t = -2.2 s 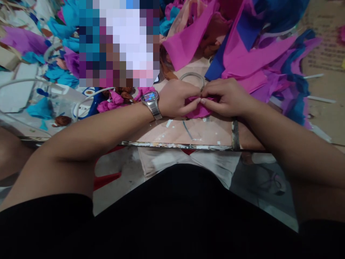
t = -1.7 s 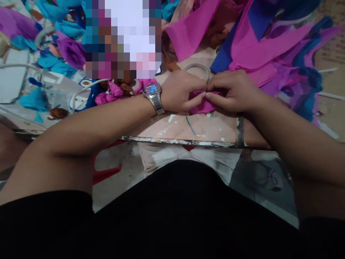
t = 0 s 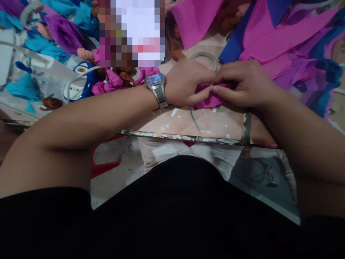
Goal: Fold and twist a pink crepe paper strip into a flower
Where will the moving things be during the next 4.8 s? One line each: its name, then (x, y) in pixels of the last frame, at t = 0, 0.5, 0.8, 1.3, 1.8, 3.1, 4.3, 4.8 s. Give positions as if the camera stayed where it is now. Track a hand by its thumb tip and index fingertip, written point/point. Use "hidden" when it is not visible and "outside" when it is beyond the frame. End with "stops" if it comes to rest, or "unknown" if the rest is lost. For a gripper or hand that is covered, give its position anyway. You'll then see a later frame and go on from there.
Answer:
left hand: (213, 90)/(200, 93) (208, 90)/(199, 88) (206, 91)/(198, 87) (207, 91)/(198, 87) (207, 91)/(198, 88) (211, 93)/(211, 82) (209, 92)/(205, 85) (209, 91)/(200, 86)

